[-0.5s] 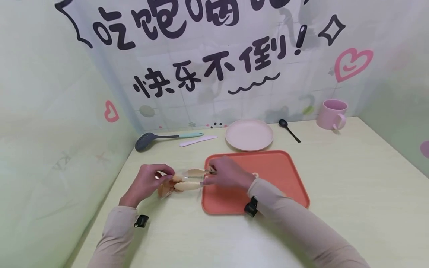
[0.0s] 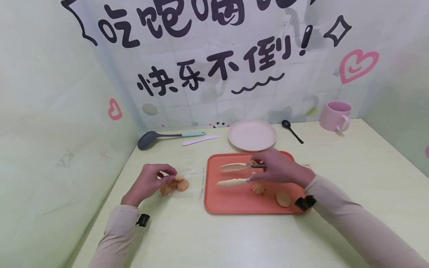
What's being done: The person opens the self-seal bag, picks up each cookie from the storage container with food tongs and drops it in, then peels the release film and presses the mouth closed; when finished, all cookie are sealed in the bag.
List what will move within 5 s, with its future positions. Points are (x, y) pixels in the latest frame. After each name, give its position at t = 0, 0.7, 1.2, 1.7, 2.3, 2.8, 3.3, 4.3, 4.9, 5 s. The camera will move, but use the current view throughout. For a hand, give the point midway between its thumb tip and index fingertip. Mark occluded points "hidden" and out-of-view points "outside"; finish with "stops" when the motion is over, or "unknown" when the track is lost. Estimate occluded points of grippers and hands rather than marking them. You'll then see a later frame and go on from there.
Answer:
metal food tongs with beige tips: (263, 172) (304, 183) (288, 179) (243, 176) (216, 177) (214, 176) (240, 179) (335, 188) stops
flower-shaped cookie: (258, 188) (257, 189) (245, 184) (203, 179) (179, 179) (180, 176) stops
right hand: (254, 178) (295, 189) (282, 184) (236, 182) (214, 180) (209, 181) (233, 183) (330, 193) stops

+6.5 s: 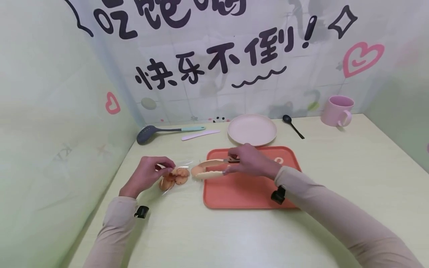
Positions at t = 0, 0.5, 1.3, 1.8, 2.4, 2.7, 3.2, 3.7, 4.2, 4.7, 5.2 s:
metal food tongs with beige tips: (233, 165) (216, 167) (218, 166) (266, 161) (324, 158) (347, 159) (352, 166) stops
round cookie: (197, 171) (180, 171) (173, 173) (174, 172) hidden hidden hidden hidden hidden hidden hidden
left hand: (173, 170) (174, 169) (175, 169) (176, 170) (178, 170) (179, 163) (187, 156) (193, 158) stops
right hand: (231, 171) (215, 171) (214, 170) (259, 163) (319, 157) (346, 159) (354, 164) (321, 147) (221, 162) (194, 161) (193, 162)

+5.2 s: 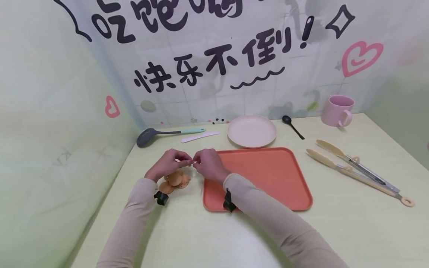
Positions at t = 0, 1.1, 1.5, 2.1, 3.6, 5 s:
clear self-seal bag with cookies: (180, 178) (179, 182) (180, 181) (174, 173) (171, 176) (176, 167)
thin release film strip: hidden hidden (197, 169) (216, 150) hidden (324, 171)
left hand: (192, 163) (193, 166) (190, 162) (160, 148) (162, 149) (161, 130)
right hand: (192, 164) (192, 166) (196, 158) (235, 143) (305, 157) (210, 161)

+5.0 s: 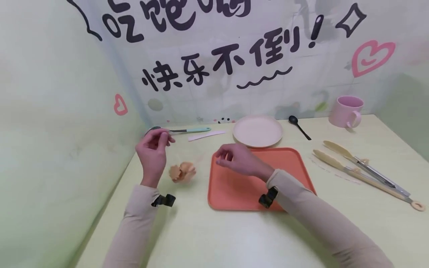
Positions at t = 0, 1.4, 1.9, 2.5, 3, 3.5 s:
clear self-seal bag with cookies: (183, 166) (227, 174) (234, 180) (225, 186) (213, 183) (209, 182)
left hand: (168, 129) (200, 147) (205, 163) (204, 167) (203, 165) (200, 161)
right hand: (216, 160) (241, 146) (254, 158) (251, 169) (231, 169) (208, 167)

